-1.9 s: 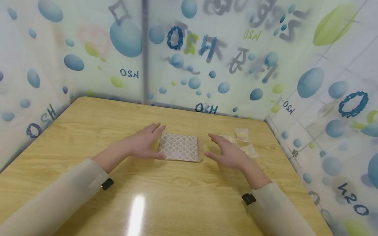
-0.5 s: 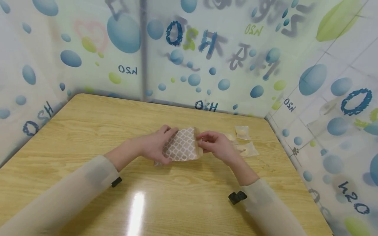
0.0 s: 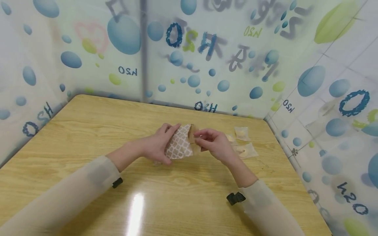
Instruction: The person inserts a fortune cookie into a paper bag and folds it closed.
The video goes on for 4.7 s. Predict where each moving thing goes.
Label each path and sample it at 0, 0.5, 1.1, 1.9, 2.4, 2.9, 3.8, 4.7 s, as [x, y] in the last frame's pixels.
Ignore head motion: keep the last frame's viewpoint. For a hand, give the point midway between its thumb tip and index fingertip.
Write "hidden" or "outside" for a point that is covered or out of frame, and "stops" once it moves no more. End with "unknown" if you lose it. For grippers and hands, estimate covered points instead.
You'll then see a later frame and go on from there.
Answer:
wrapped fortune cookie: [245, 151] [245, 151] [245, 151] [245, 151] [245, 151] [244, 152] [234, 152] [204, 140]
right hand: [192, 138] [191, 141] [191, 143] [207, 143] [244, 146] [241, 150] [228, 151] [205, 137]

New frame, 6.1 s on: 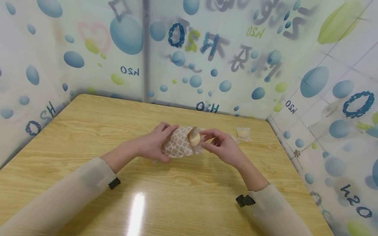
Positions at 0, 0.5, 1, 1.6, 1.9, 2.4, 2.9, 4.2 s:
wrapped fortune cookie: [231, 140] [231, 140] [231, 140] [231, 140] [231, 140] [230, 143] [225, 146] [203, 143]
right hand: [198, 139] [194, 141] [194, 139] [230, 133] [232, 136] [227, 141] [221, 147] [204, 140]

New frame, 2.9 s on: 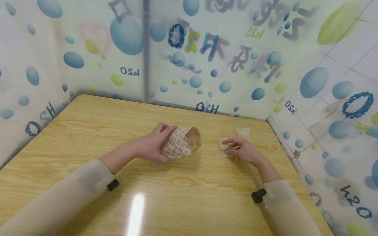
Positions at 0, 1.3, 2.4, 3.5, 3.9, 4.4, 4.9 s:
wrapped fortune cookie: [225, 146] [203, 143] [194, 141] hidden hidden hidden hidden
right hand: [221, 148] [204, 141] [197, 139] [191, 144] [195, 141] [226, 134] [243, 129]

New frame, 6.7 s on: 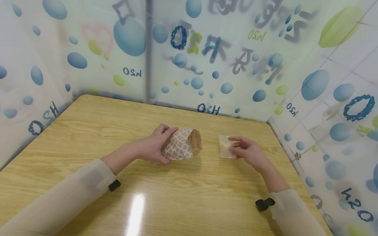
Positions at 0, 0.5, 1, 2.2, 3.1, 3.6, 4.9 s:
patterned paper bag: [179, 145] [178, 145] [180, 148] [181, 146] [182, 147] [183, 147] [181, 136]
wrapped fortune cookie: [227, 146] [212, 146] [204, 146] [200, 143] [198, 144] [197, 144] hidden
right hand: [226, 144] [212, 144] [204, 142] [199, 141] [199, 143] [196, 143] [198, 138]

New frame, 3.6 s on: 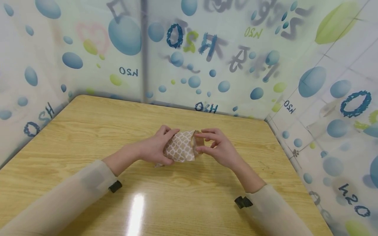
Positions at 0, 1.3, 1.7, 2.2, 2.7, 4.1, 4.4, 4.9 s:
patterned paper bag: [180, 146] [178, 135] [184, 134] [190, 138] [188, 137] [186, 143] stops
wrapped fortune cookie: [193, 143] hidden hidden hidden [190, 131] [190, 136] [190, 138] [189, 140]
left hand: [173, 145] [171, 139] [176, 137] [173, 130] [172, 134] [179, 138] [178, 139] [179, 143]

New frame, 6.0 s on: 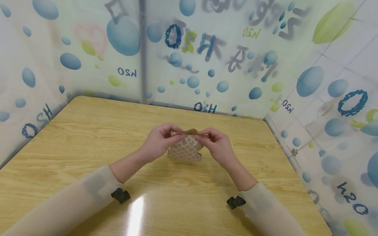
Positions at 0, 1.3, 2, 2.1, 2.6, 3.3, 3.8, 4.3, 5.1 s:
patterned paper bag: [186, 146] [185, 152] [185, 152] [185, 153] [186, 159] [185, 162] stops
left hand: [181, 135] [181, 137] [178, 137] [178, 136] [177, 137] [182, 140] [185, 143] [184, 144] [180, 143]
right hand: [194, 137] [191, 140] [195, 140] [195, 139] [195, 140] [191, 142] [188, 144] [187, 146] [192, 145]

